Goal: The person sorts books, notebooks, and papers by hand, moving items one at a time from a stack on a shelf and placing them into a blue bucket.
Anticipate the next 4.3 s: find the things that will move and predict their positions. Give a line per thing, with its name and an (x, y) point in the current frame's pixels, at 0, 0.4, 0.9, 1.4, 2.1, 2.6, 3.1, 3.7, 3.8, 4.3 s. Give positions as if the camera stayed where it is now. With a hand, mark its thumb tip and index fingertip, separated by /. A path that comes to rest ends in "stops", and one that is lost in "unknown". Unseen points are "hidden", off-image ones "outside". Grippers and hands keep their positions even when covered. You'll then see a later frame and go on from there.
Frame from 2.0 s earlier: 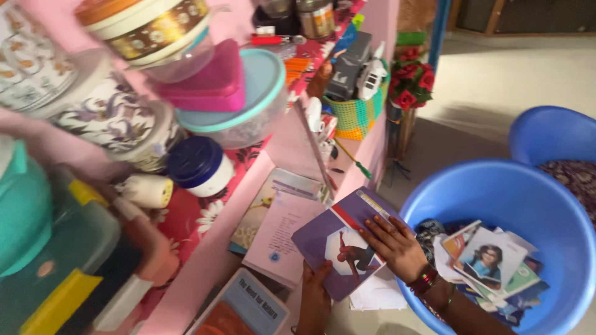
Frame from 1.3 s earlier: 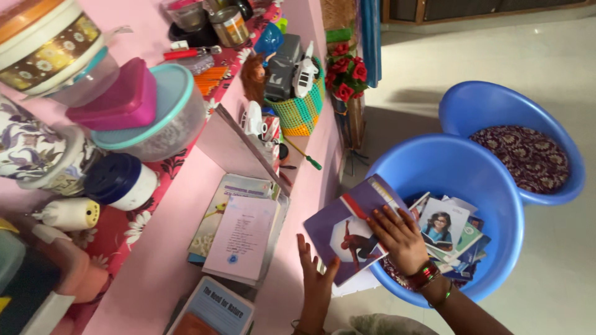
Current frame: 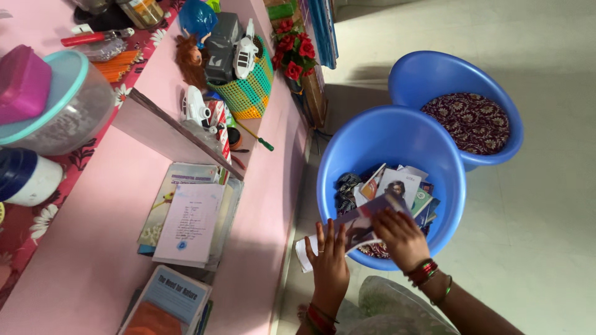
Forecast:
purple Spider-Man notebook: (371, 221) (403, 160) (388, 179) stops
left hand: (335, 254)/(340, 224) (334, 250)/(323, 225) (326, 249)/(312, 224) (305, 251)/(288, 228) (262, 259)/(238, 243) (246, 262)/(219, 255) (231, 257)/(204, 246) (225, 254)/(203, 243) (228, 254)/(204, 241) (237, 249)/(224, 235)
right hand: (380, 228)/(374, 217) (413, 195)/(411, 160) (407, 195)/(412, 164) (382, 193)/(384, 161) (328, 186)/(319, 155) (299, 186)/(280, 160) (272, 195)/(248, 183) (263, 194)/(244, 195) (257, 194)/(240, 193) (260, 203)/(243, 199)

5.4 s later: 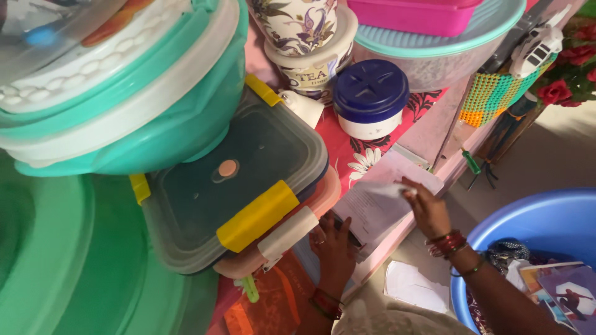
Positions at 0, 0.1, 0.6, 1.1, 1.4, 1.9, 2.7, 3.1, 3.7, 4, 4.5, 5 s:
pink paper with blue seal: (386, 193) (395, 177) (481, 193) (422, 186) (375, 203) (371, 214) (479, 283) (551, 299) (586, 314) stops
left hand: (351, 249)/(348, 221) (358, 248)/(357, 221) (366, 249)/(363, 222) (363, 243)/(351, 213) (372, 244)/(345, 221) (369, 253)/(365, 225) (455, 288)/(461, 284) (496, 314)/(509, 295) (490, 324)/(499, 300) (490, 330)/(499, 307) (463, 316)/(468, 290) (413, 300)/(413, 276)
right hand: (407, 195)/(405, 182) (424, 182)/(424, 174) (520, 198)/(519, 192) (435, 208)/(424, 194) (363, 251)/(354, 215) (415, 235)/(399, 217) (491, 309)/(488, 286) (588, 328)/(581, 318) outside/(548, 314) (529, 333)/(534, 307) (549, 314)/(561, 285) (520, 295)/(525, 263)

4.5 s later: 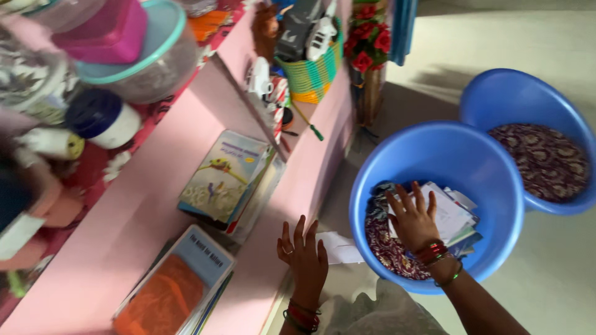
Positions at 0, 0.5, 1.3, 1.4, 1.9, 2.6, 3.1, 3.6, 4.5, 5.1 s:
textbook with frog and birds cover: (223, 175) (223, 175) (223, 175) (223, 175) (223, 175) (208, 175) (194, 203) (210, 207) (207, 188) (225, 163)
left hand: (320, 242)/(314, 221) (286, 246)/(277, 228) (251, 243)/(243, 229) (245, 241)/(234, 227) (226, 235)/(206, 225) (222, 236)/(211, 227) (248, 237)/(237, 218) (243, 248)/(250, 227) (246, 242)/(235, 228) (250, 209)/(252, 202)
right hand: (390, 215)/(388, 191) (370, 210)/(362, 186) (317, 203)/(304, 183) (308, 203)/(296, 184) (261, 216)/(253, 199) (255, 201)/(255, 196) (254, 244)/(248, 239) (288, 203)/(265, 188) (280, 178)/(264, 172) (276, 152)/(261, 147)

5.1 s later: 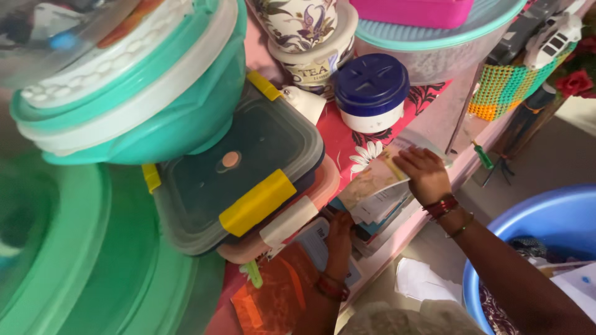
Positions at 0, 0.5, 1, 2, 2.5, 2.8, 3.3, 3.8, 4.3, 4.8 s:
textbook with frog and birds cover: (386, 175) (384, 192) (385, 188) (381, 195) (380, 217) (405, 236) (468, 271) (536, 289) outside (535, 295)
left hand: (346, 218)/(348, 210) (343, 206)/(351, 204) (331, 206)/(338, 203) (354, 208)/(353, 199) (355, 244)/(350, 228) (367, 261)/(373, 248) (423, 278)/(427, 264) (453, 290)/(435, 249) (488, 313)/(499, 288) (485, 318)/(492, 296)
right hand: (413, 170)/(397, 158) (399, 180)/(383, 168) (404, 193)/(374, 173) (399, 207)/(380, 183) (415, 220)/(396, 205) (442, 246)/(426, 229) (519, 301)/(508, 277) (587, 328)/(583, 305) outside outside/(537, 314)

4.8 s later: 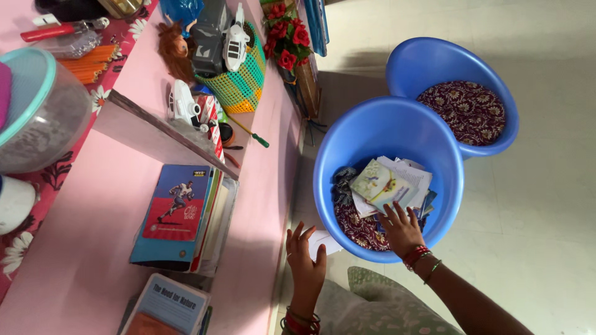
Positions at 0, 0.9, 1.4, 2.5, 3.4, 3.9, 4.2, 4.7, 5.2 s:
red and blue runner notebook: (178, 202) (178, 202) (178, 202) (178, 202) (214, 215) (235, 226) (262, 233) (308, 210) (390, 156)
left hand: (322, 246)/(314, 229) (291, 256)/(283, 242) (265, 260)/(257, 250) (223, 257)/(216, 250) (235, 249)/(229, 231) (239, 257)/(237, 237) (254, 256)/(256, 235) (280, 244)/(283, 228) (303, 241)/(303, 226)
right hand: (390, 232)/(380, 212) (336, 220)/(326, 203) (304, 207)/(289, 191) (249, 203)/(227, 194) (264, 230)/(245, 224) (280, 217)/(264, 206) (301, 214)/(287, 205) (333, 208)/(323, 199) (411, 173)/(400, 155)

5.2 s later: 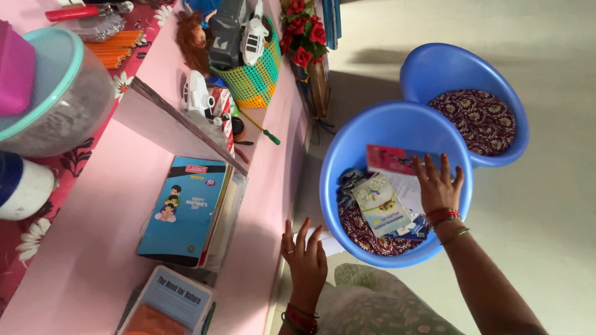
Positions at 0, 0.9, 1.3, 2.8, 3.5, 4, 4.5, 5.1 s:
red and blue runner notebook: (406, 162) (414, 174) stops
light blue Classmate notebook: (184, 209) (184, 209) (184, 209) (184, 209) (231, 218) (283, 222) (392, 159) (394, 190)
left hand: (319, 243)/(320, 228) (310, 250)/(311, 234) (284, 258)/(282, 240) (234, 256)/(227, 240) (249, 270)/(244, 243) (279, 260)/(278, 239) (300, 251)/(302, 236) (281, 249)/(274, 229)
right hand: (430, 180)/(420, 162) (379, 199)/(373, 184) (348, 195)/(338, 181) (258, 197)/(237, 191) (280, 219)/(260, 212) (313, 222)/(296, 212) (401, 186)/(381, 162) (334, 204)/(319, 180)

